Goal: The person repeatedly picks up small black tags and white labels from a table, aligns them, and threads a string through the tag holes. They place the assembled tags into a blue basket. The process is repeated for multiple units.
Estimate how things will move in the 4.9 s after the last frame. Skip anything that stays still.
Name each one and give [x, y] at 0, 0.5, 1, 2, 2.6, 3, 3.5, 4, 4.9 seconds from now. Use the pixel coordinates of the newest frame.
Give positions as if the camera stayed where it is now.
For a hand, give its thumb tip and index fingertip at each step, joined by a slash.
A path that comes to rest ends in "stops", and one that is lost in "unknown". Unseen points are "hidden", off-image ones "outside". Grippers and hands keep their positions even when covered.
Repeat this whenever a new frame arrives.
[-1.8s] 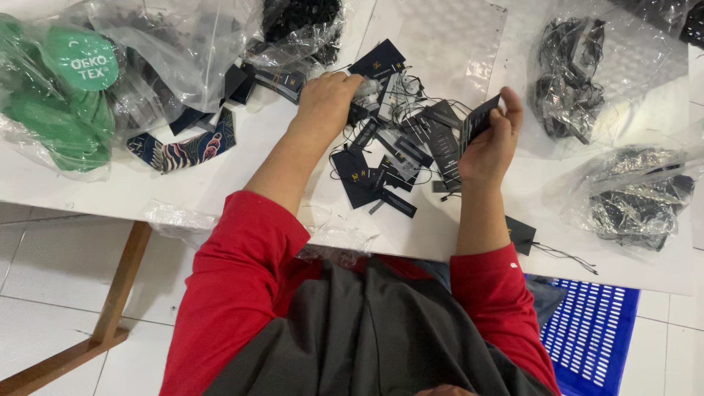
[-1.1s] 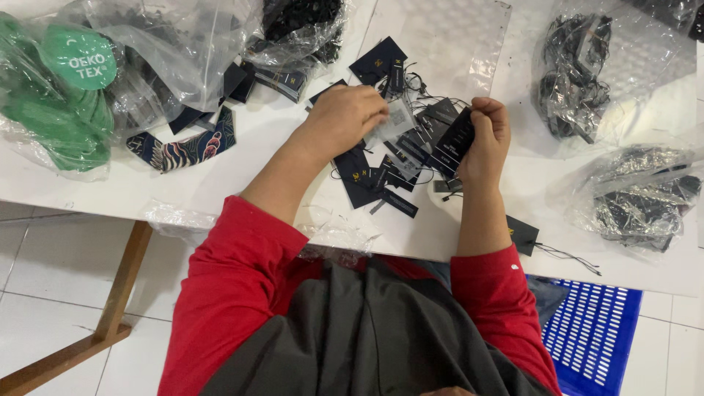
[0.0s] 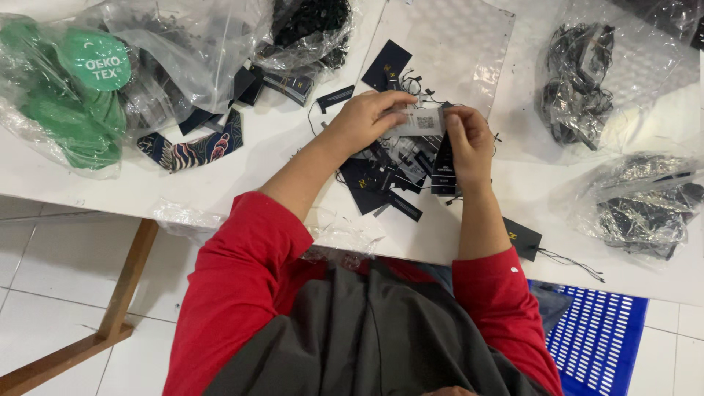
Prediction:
translucent QR code label: [416, 121] [405, 133] [407, 135] [413, 140] [413, 140] [412, 139] [410, 138] [408, 137] [419, 166]
narrow black tag: [336, 98] [343, 103] [406, 130] [444, 108] [438, 117] [431, 125] [432, 135] [443, 126] [442, 132]
left hand: [403, 120]/[412, 101] [337, 106]/[346, 94] [402, 112]/[410, 96] [409, 126]/[412, 118] [399, 128]/[402, 123] [417, 127]/[415, 97] [418, 138]/[405, 135] [372, 154]/[378, 140] [361, 69]/[362, 60]
right hand: [452, 116]/[445, 112] [446, 117]/[451, 112] [409, 141]/[414, 120] [456, 119]/[462, 120] [449, 120]/[459, 122] [428, 131]/[435, 124] [423, 130]/[431, 134] [437, 124]/[441, 116] [426, 127]/[425, 123]

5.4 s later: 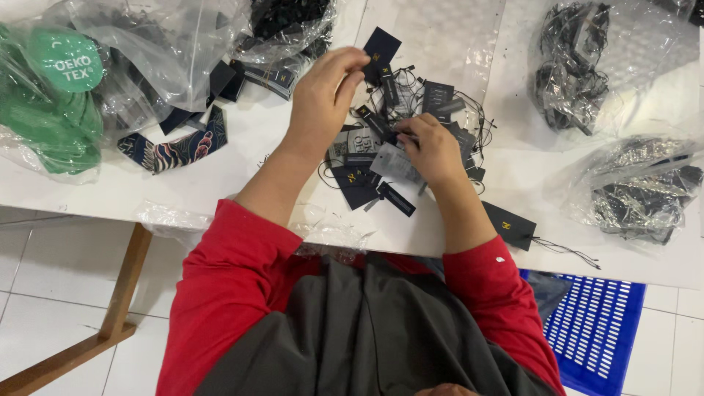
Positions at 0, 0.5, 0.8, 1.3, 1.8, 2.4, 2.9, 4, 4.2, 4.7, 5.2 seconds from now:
black tag with gold logo: [378, 54] [378, 54] [378, 54] [378, 54] [378, 54] [378, 54] [378, 54] [378, 54] [378, 54] [389, 49] [394, 36]
black tag with gold logo: hidden hidden hidden [416, 108] [417, 119] [409, 119] [402, 92] [519, 222] stops
translucent QR code label: [360, 143] [369, 132] [386, 125] [414, 103] hidden hidden hidden hidden hidden hidden hidden
left hand: [364, 83]/[366, 67] [365, 133]/[360, 122] [384, 116]/[390, 94] [386, 108]/[394, 96] [408, 147]/[416, 112] [392, 120]/[405, 96] [380, 92]/[390, 72] [464, 150]/[475, 137] [386, 81]/[386, 59] [372, 73]/[375, 29] [393, 57]/[389, 19]
right hand: [399, 137]/[397, 125] [408, 138]/[414, 117] [403, 134]/[409, 111] [444, 107]/[449, 103] [445, 120]/[446, 115] [437, 114]/[437, 101] [471, 105]/[471, 101] [623, 256]/[636, 247] [607, 229]/[612, 222] [448, 116]/[449, 105] [413, 116]/[417, 104]

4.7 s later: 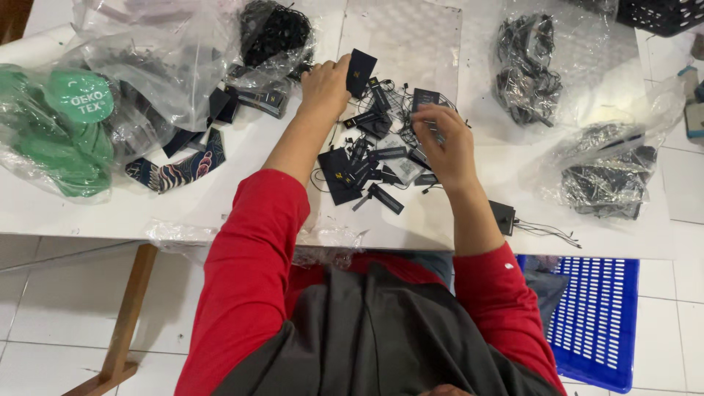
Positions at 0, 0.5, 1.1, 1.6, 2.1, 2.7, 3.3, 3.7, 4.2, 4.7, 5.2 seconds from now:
black tag with gold logo: [360, 73] [363, 61] [361, 79] [361, 80] [362, 90] [386, 65] [442, 70] [450, 83] [450, 89] [436, 127] [429, 123]
translucent QR code label: hidden hidden hidden hidden hidden hidden hidden hidden [397, 81] [409, 99] [415, 96]
left hand: [347, 95]/[345, 57] [364, 80]/[357, 47] [357, 76]/[349, 37] [362, 80]/[377, 53] [364, 81]/[362, 58] [360, 55]/[357, 53] [372, 78]/[369, 70] [380, 90]/[375, 89] [383, 84]/[378, 66] [393, 86]/[395, 79] [406, 100]/[407, 90]
right hand: [417, 124]/[416, 114] [389, 130]/[390, 118] [389, 130]/[391, 120] [389, 131]/[390, 120] [395, 125]/[400, 107] [431, 92]/[428, 90] [459, 88]/[457, 84] [474, 88]/[473, 81] [474, 89]/[475, 81] [444, 99]/[439, 87] [437, 97]/[433, 91]

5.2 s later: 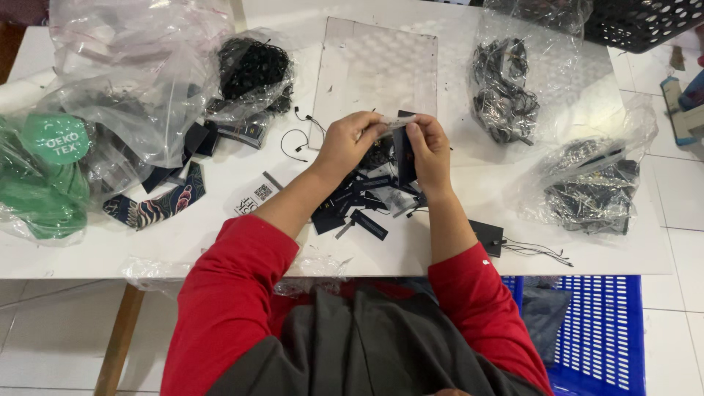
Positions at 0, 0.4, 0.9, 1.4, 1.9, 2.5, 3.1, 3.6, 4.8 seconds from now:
black tag with gold logo: [406, 150] [407, 145] [407, 150] [403, 140] [395, 147] [398, 148] [396, 151] [408, 146] [392, 146]
translucent QR code label: [392, 124] [391, 122] [389, 140] [385, 134] hidden hidden hidden hidden hidden
left hand: [382, 129]/[383, 119] [389, 135]/[390, 122] [384, 130]/[383, 119] [385, 131]/[385, 128] [388, 133]/[384, 126] [384, 132]/[385, 121] [385, 134]/[384, 124] [296, 120]/[300, 120] [381, 133]/[381, 124]
right hand: [413, 125]/[409, 119] [413, 127]/[421, 108] [416, 129]/[418, 113] [423, 126]/[426, 116] [412, 129]/[411, 118] [411, 129]/[406, 125] [406, 130]/[399, 127] [420, 124]/[410, 126] [406, 127]/[399, 124]

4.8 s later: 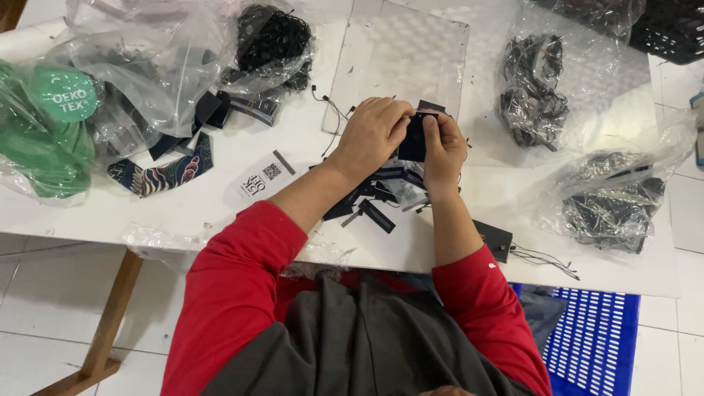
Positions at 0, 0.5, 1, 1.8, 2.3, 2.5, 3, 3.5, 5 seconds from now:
black tag with gold logo: [415, 137] [405, 131] [400, 147] [412, 143] [463, 217] [481, 228] stops
black tag with gold logo: [339, 208] [339, 208] [339, 208] [339, 208] [339, 208] [339, 208] [339, 208] [339, 208] [343, 157]
black tag string: hidden hidden [418, 127] [496, 135] [539, 230] [538, 239] stops
left hand: [406, 122]/[408, 113] [397, 120]/[406, 106] [407, 127]/[408, 116] [413, 121]/[418, 110] [486, 210]/[492, 198] [491, 216]/[503, 197] [315, 155]/[318, 144] [316, 161]/[316, 143] [343, 124]/[340, 115]
right hand: [431, 118]/[423, 115] [407, 129]/[408, 118] [418, 127]/[415, 122] [588, 155]/[582, 149] [611, 251]/[611, 249] [614, 287]/[625, 277] [480, 200]/[479, 199] [326, 180]/[323, 144] [368, 130]/[365, 123]

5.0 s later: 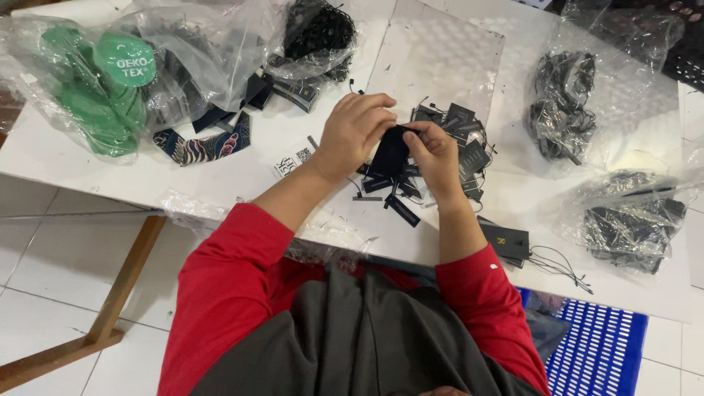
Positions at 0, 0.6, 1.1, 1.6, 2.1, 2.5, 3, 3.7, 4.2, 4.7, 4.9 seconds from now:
black tag with gold logo: [391, 153] [410, 150] [407, 158] [419, 155] [419, 161] [415, 163] [438, 161] [443, 156] stops
translucent label with lettering and QR code: [295, 160] [295, 160] [295, 160] [295, 160] [295, 160] [310, 162] [416, 116] [427, 91] [429, 123] [420, 127] [434, 114]
black tag string: hidden hidden hidden [367, 150] [290, 191] [343, 160] [415, 119] [406, 94] [414, 109] [418, 114] [415, 105]
left hand: [390, 124]/[389, 114] [391, 180]/[390, 170] [398, 133]/[397, 130] [362, 151]/[360, 148] [292, 195]/[286, 193] [294, 189]/[293, 181] [407, 123]/[404, 117] [407, 97]/[407, 93] [413, 112]/[410, 108] [416, 118]/[415, 111] [412, 113]/[411, 107]
right hand: [407, 134]/[404, 127] [418, 128]/[425, 118] [413, 133]/[421, 117] [421, 133]/[425, 122] [425, 136]/[425, 122] [417, 137]/[416, 125] [436, 122]/[432, 117] [446, 115]/[437, 112] [449, 119]/[449, 110] [446, 125]/[446, 111] [460, 118]/[460, 114]

